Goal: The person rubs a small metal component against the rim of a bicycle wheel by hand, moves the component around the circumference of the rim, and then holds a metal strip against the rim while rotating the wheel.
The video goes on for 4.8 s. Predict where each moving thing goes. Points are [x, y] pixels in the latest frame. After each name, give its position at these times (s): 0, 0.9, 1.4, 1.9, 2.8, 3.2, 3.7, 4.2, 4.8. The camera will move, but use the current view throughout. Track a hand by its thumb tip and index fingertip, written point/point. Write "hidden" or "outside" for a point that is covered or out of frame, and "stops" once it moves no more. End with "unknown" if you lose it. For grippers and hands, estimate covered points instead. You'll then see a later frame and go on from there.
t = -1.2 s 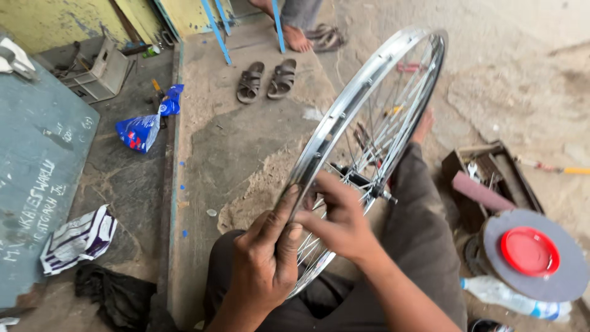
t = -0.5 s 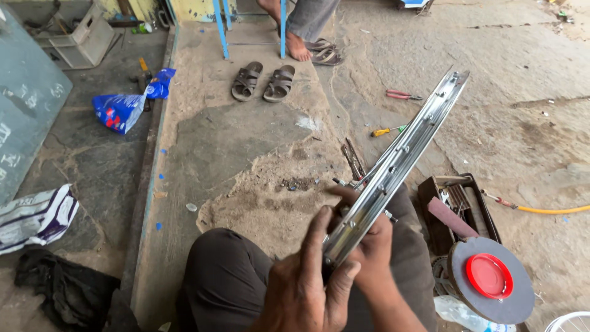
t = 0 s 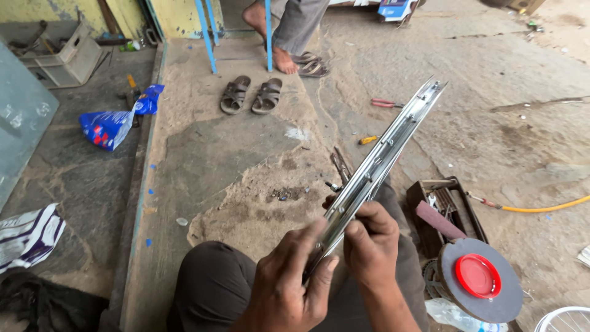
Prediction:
silver spoked bicycle wheel: [376, 175] [386, 192] [356, 193] [328, 185] [385, 175] [387, 179] [372, 198] [379, 192] [367, 185]
small metal spoke key: hidden [344, 229] [340, 228] [311, 235] [348, 227] [364, 223] [331, 221] stops
left hand: [330, 260]/[312, 217] [326, 254]/[328, 222] [290, 255]/[292, 226] [267, 247]/[267, 214] [349, 260]/[320, 213] [338, 266]/[329, 225] [318, 262]/[314, 223] [316, 249]/[316, 214] [313, 243]/[312, 207]
right hand: [351, 225]/[349, 208] [358, 232]/[343, 216] [354, 240]/[342, 222] [300, 244]/[300, 223] [336, 230]/[342, 203] [369, 223]/[378, 208] [333, 226]/[326, 204] [306, 222]/[307, 202] [318, 229]/[314, 202]

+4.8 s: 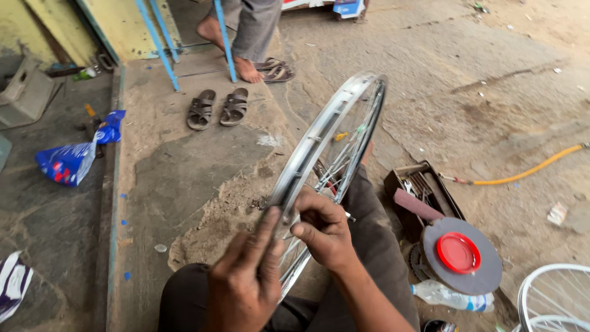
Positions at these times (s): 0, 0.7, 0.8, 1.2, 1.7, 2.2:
silver spoked bicycle wheel: [324, 177] [324, 164] [327, 163] [340, 175] [329, 174] [327, 172]
small metal spoke key: [293, 219] [306, 219] [307, 219] [313, 219] [296, 221] [291, 219]
left hand: [279, 241]/[275, 206] [300, 241]/[265, 197] [300, 245]/[269, 201] [287, 249]/[285, 217] [276, 250]/[273, 218] [276, 247]/[271, 215]
right hand: [284, 227]/[276, 201] [305, 229]/[304, 202] [313, 221]/[313, 201] [313, 228]/[316, 212] [306, 225]/[298, 213] [301, 223]/[297, 198]

